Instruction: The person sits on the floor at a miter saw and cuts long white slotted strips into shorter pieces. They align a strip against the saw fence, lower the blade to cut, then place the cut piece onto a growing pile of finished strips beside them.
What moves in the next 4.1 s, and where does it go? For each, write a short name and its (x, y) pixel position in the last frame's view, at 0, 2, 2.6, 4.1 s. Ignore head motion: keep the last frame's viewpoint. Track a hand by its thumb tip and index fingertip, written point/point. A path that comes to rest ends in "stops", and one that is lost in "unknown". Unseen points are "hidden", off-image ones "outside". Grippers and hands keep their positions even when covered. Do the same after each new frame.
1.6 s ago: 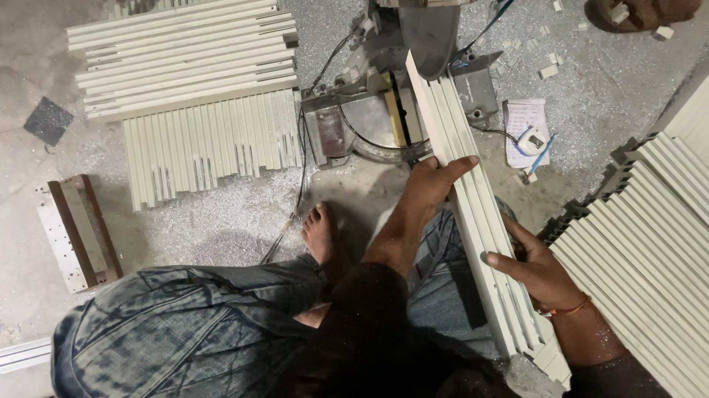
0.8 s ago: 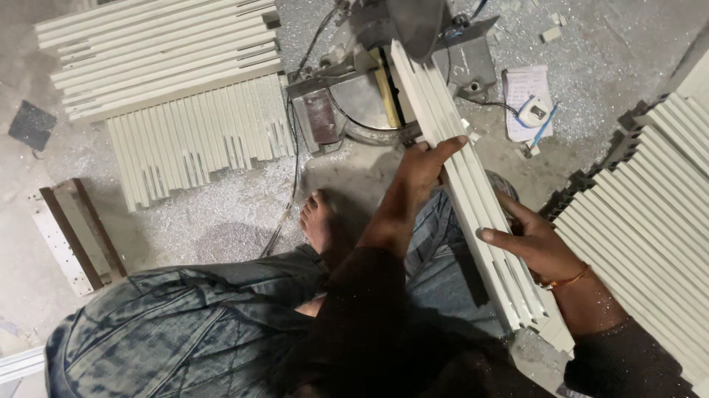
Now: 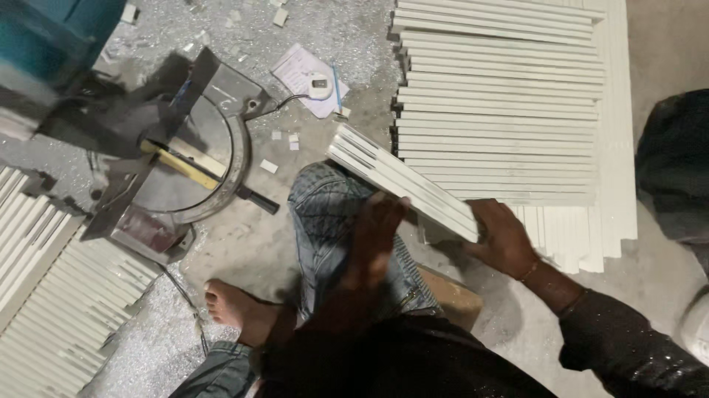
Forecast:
bundle of white slotted strips: (412, 190) (506, 211) (480, 208) (129, 365)
left hand: (403, 211)/(395, 198) (74, 397)/(74, 393) outside (164, 391)/(102, 350)
right hand: (464, 246)/(466, 204) (515, 236)/(523, 197) (510, 230)/(499, 183) (177, 372)/(131, 355)

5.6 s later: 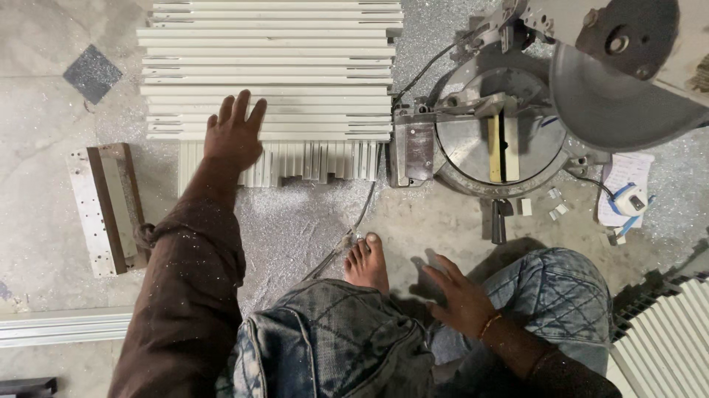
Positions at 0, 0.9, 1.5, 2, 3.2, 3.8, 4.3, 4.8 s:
bundle of white slotted strips: outside outside outside outside (536, 346) (539, 346) (549, 324) (549, 342)
left hand: (253, 141)/(263, 96) (377, 264)/(381, 223) (392, 315)/(391, 278) (380, 316)/(378, 280) (547, 371)/(501, 284) (519, 286)/(503, 254) (574, 307)/(564, 304) (563, 280)/(565, 286)
right hand: (431, 308)/(425, 264) outside/(620, 393) outside outside outside/(593, 362) outside/(589, 363) (560, 366)/(590, 317) outside/(582, 353)

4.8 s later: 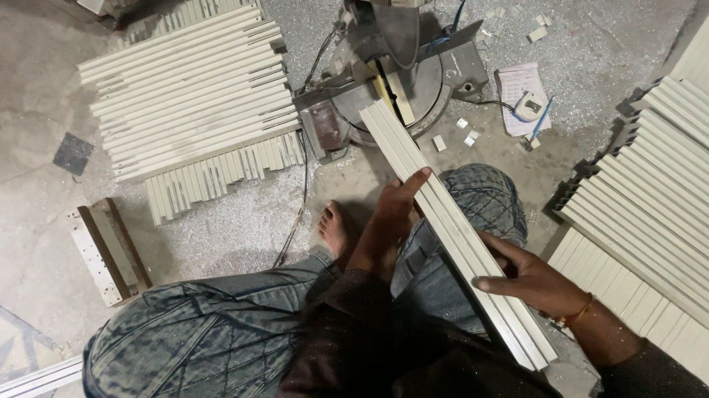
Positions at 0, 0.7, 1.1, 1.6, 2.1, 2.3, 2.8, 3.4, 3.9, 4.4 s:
bundle of white slotted strips: (455, 234) (444, 212) (438, 207) (436, 203) (434, 180) (432, 172) (427, 158) (427, 153) (434, 164) (443, 176)
left hand: (423, 172)/(433, 178) (443, 183)/(444, 185) (440, 180)/(439, 185) (440, 176)/(440, 178) (434, 154)/(434, 157) (432, 144)/(435, 147) (426, 133)/(431, 136) (424, 125)/(429, 133) (433, 137)/(438, 143) (440, 151)/(442, 151)
right hand: (479, 280)/(478, 232) (458, 259)/(465, 216) (457, 258)/(464, 217) (457, 253)/(462, 211) (454, 231)/(461, 189) (451, 222)/(455, 182) (449, 209)/(454, 169) (452, 204)/(457, 163) (455, 212)/(459, 171) (463, 226)/(468, 185)

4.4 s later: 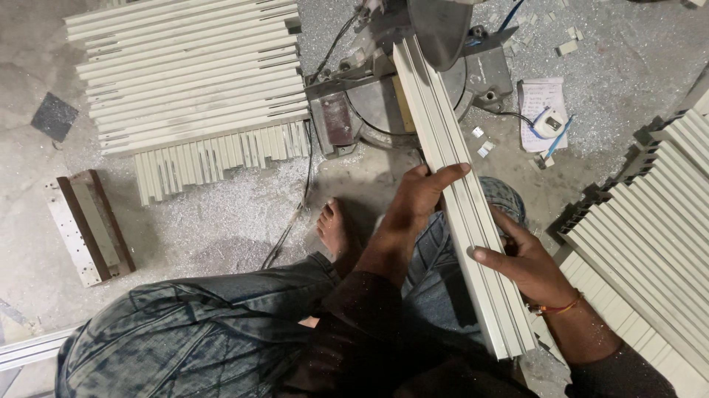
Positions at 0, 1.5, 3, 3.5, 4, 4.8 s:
bundle of white slotted strips: (463, 198) (462, 177) (465, 190) (465, 175) (466, 172) (473, 192)
left hand: (460, 168)/(459, 166) (462, 147)/(460, 150) (469, 167)/(466, 166) (470, 148)/(466, 149) (469, 146)/(469, 148) (477, 167)/(472, 165)
right hand: (476, 252)/(483, 206) (479, 234)/(481, 188) (484, 248)/(486, 204) (485, 231)/(487, 188) (484, 228)/(488, 185) (491, 247)/(494, 206)

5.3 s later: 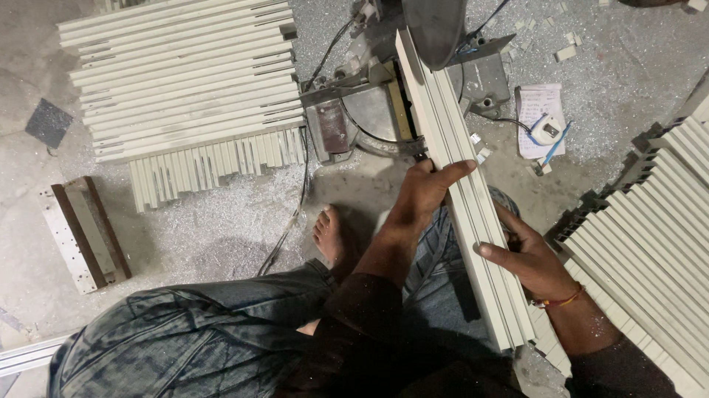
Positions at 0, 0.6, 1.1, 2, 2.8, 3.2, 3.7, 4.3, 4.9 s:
bundle of white slotted strips: (464, 191) (463, 186) (463, 186) (468, 206) (470, 179) (469, 191) (476, 205) (474, 184) (473, 175)
left hand: (467, 165)/(466, 161) (469, 161)/(467, 159) (467, 162)/(466, 162) (473, 185)/(467, 183) (474, 152)/(470, 154) (474, 163)/(470, 164) (482, 181)/(471, 183) (481, 161)/(473, 160) (481, 154)/(473, 155)
right hand: (481, 248)/(485, 203) (483, 245)/(487, 199) (481, 246)/(485, 200) (483, 263)/(486, 219) (488, 234)/(491, 188) (486, 242)/(488, 200) (492, 260)/(496, 217) (491, 240)/(494, 194) (492, 234)/(496, 190)

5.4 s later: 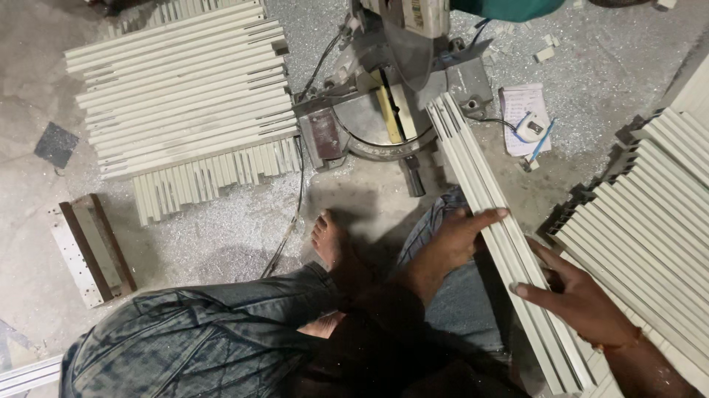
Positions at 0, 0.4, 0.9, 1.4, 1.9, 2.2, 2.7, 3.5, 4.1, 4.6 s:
bundle of white slotted strips: (506, 245) outside (502, 296) (488, 277) (457, 242) (453, 233) (448, 222) (443, 209) (437, 185) (444, 200)
left hand: (501, 213)/(499, 213) outside (518, 300)/(522, 295) (455, 193)/(404, 171) (444, 193)/(443, 193) (445, 192)/(446, 191) (443, 192)/(443, 192) (441, 176)/(442, 174) (434, 150)/(432, 151) (440, 166)/(438, 168)
right hand: (518, 286)/(525, 241) (590, 316)/(610, 287) (591, 345)/(584, 317) (520, 335)/(524, 301) (477, 293)/(482, 254) (471, 289)/(475, 249) (465, 282)/(469, 242) (461, 266)/(465, 227) (455, 240)/(456, 202) (460, 252)/(462, 216)

